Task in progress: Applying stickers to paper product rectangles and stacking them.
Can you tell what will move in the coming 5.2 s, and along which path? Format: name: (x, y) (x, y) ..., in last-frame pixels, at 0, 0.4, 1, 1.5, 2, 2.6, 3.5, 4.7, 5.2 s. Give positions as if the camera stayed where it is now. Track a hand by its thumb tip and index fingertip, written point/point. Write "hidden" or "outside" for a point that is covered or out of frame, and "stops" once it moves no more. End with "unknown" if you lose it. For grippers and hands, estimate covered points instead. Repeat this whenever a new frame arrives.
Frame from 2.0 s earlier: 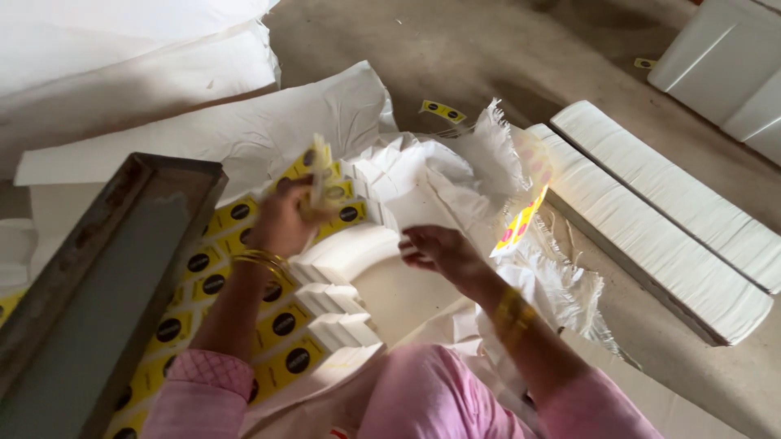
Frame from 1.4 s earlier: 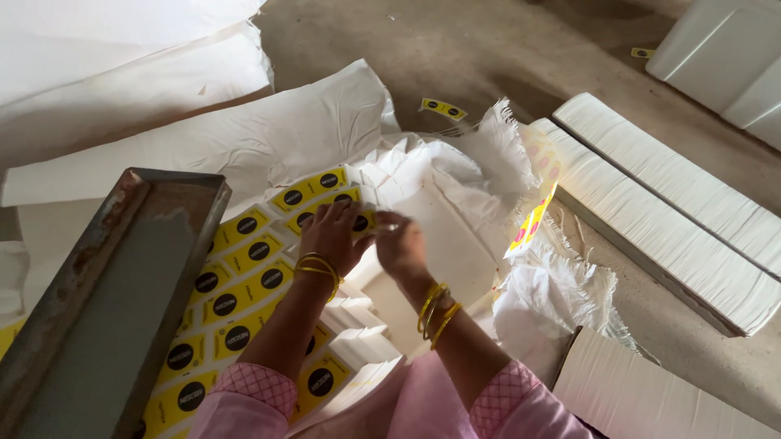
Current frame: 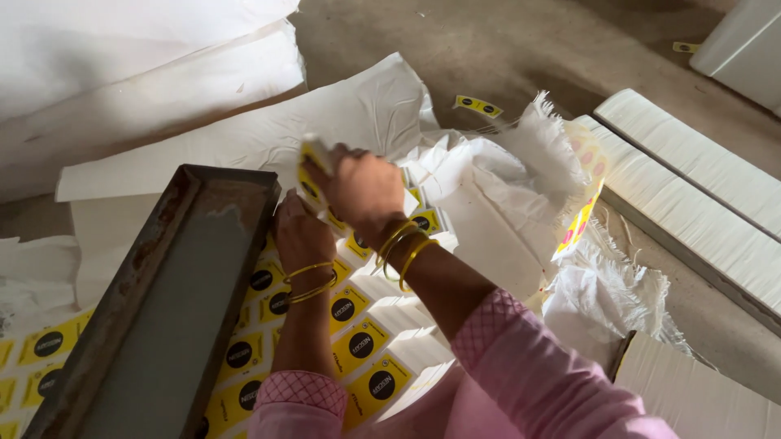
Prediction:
bunch of yellow printed paper cup blanks: (325, 185) (369, 201) (364, 196) (648, 122) outside outside outside outside outside
left hand: (313, 213)/(297, 191) (305, 222)/(297, 196) (306, 220)/(296, 194) (299, 229)/(294, 205) outside outside outside outside outside
right hand: (312, 163)/(348, 162) (376, 166)/(384, 173) (357, 149)/(374, 167) (669, 65)/(651, 58) (662, 416)/(703, 401) outside outside outside outside

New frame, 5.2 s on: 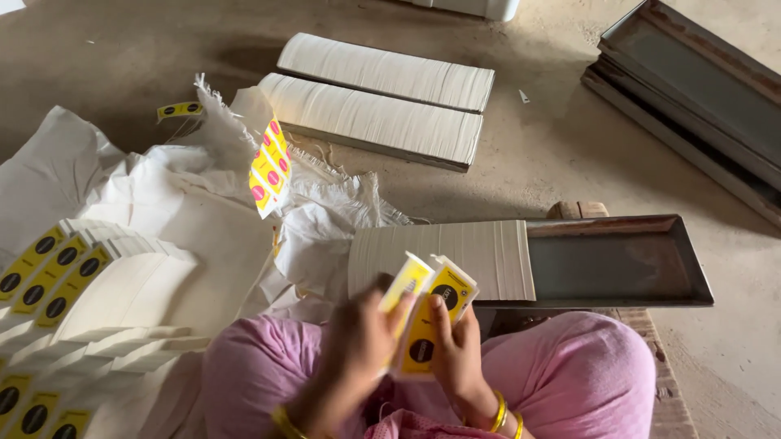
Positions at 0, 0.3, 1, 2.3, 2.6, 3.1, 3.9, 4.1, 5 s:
bunch of yellow printed paper cup blanks: (425, 317) (455, 308) (398, 317) (230, 386) (272, 378) (256, 394) (500, 225) (555, 235) (535, 243)
left hand: (407, 296)/(392, 292) (356, 278)/(347, 279) (386, 370)/(349, 283) outside/(113, 430) (227, 366)/(221, 348) (216, 368)/(199, 344) (472, 204)/(504, 191) (553, 208)/(569, 212) (549, 266)/(527, 206)
right hand: (436, 301)/(432, 294) (461, 288)/(449, 286) (418, 320)/(390, 304) (248, 401)/(235, 353) (262, 388)/(238, 363) (262, 399)/(238, 346) (495, 248)/(513, 224) (552, 250)/(576, 245) (538, 218)/(544, 218)

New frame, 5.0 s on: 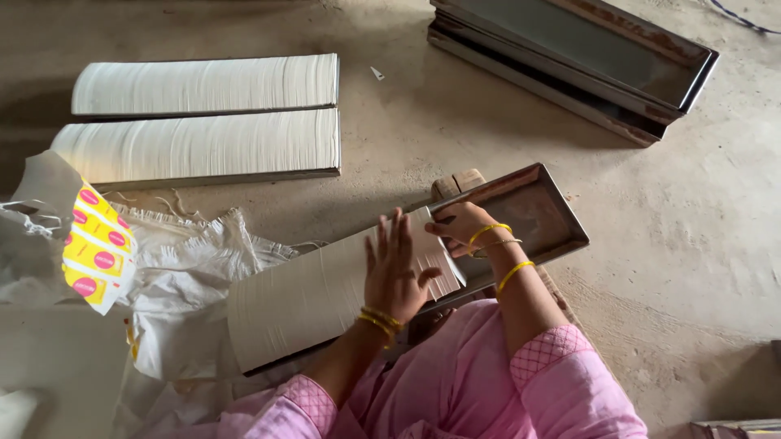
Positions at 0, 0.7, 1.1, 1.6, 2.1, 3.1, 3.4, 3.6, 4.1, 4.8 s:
left hand: (447, 279)/(408, 222) (450, 314)/(426, 248) (466, 298)/(445, 234) (466, 287)/(436, 228) (439, 312)/(424, 263) (440, 298)/(426, 246) (166, 336)/(140, 324) outside outside outside
right hand: (425, 228)/(435, 221) (436, 226)/(439, 218) (438, 215)/(439, 230) (436, 226)/(430, 221) (431, 247)/(432, 225) (446, 251)/(438, 236) (467, 210)/(461, 212) (455, 188)/(460, 177) (94, 363)/(92, 353) outside

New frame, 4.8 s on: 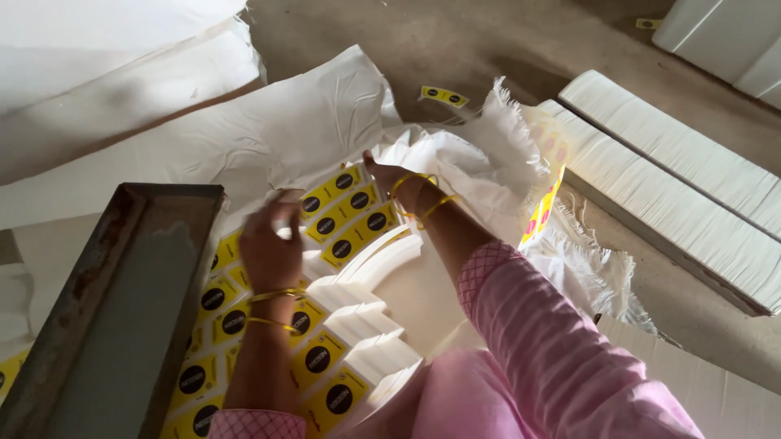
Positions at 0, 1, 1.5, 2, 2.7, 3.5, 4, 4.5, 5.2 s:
bunch of yellow printed paper cup blanks: (344, 213) (351, 195) (404, 149) (578, 421) outside outside outside outside outside
left hand: (308, 215)/(302, 202) (269, 217)/(255, 202) (272, 216)/(258, 202) (434, 352)/(435, 313) outside outside outside outside outside
right hand: (363, 154)/(367, 180) (346, 158)/(364, 183) (414, 118)/(411, 138) (585, 364)/(589, 352) outside outside outside outside outside

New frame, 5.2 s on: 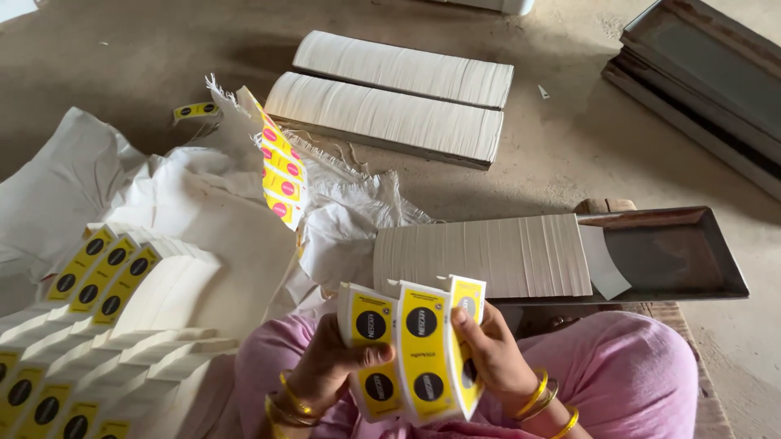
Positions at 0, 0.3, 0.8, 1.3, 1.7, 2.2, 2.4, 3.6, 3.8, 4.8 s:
bunch of yellow printed paper cup blanks: (415, 351) (408, 345) (422, 382) outside outside (452, 426) outside (516, 338) (520, 336) (641, 344)
left hand: (388, 355)/(396, 332) (386, 364)/(386, 343) (392, 383)/(392, 370) outside outside outside/(419, 410) outside/(424, 411) (520, 309)/(510, 304) (520, 312)/(503, 303) (622, 393)/(642, 283)
right hand: (456, 316)/(442, 312) (447, 325)/(439, 309) (455, 347)/(444, 345) outside/(494, 422) outside (501, 402)/(495, 390) (511, 391)/(489, 376) (537, 318)/(523, 312) (536, 319)/(536, 310) (660, 362)/(605, 322)

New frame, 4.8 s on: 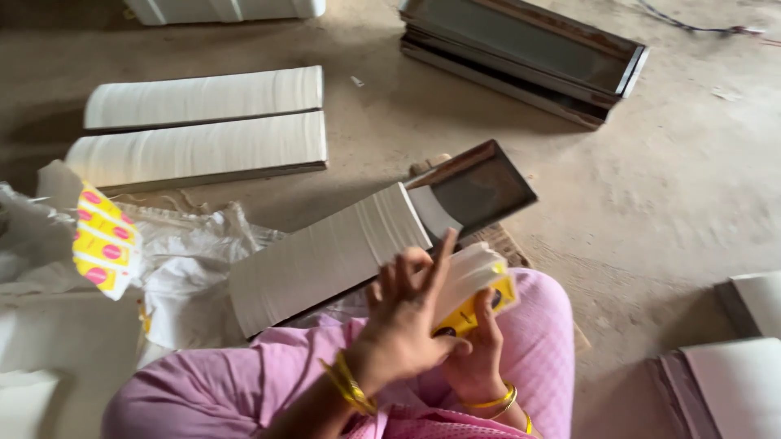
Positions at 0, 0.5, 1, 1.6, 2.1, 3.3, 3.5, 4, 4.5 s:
bunch of yellow printed paper cup blanks: (470, 290) (543, 332) (530, 316) (556, 321) (567, 329) (533, 316) (534, 319) (553, 323) (558, 329)
left hand: (461, 340)/(447, 241) (496, 321)/(551, 283) (458, 287)/(485, 274) (575, 296)/(570, 260) (562, 286)/(554, 248) (498, 287)/(508, 252) (504, 286)/(506, 249) (577, 299)/(555, 278) (507, 334)/(564, 285)
right hand: (492, 297)/(447, 279) (521, 367)/(611, 275) (512, 357)/(566, 277) (534, 347)/(562, 288) (679, 330)/(619, 279) (526, 356)/(573, 292) (528, 361)/(568, 296) (524, 348)/(577, 301) (545, 353)/(583, 288)

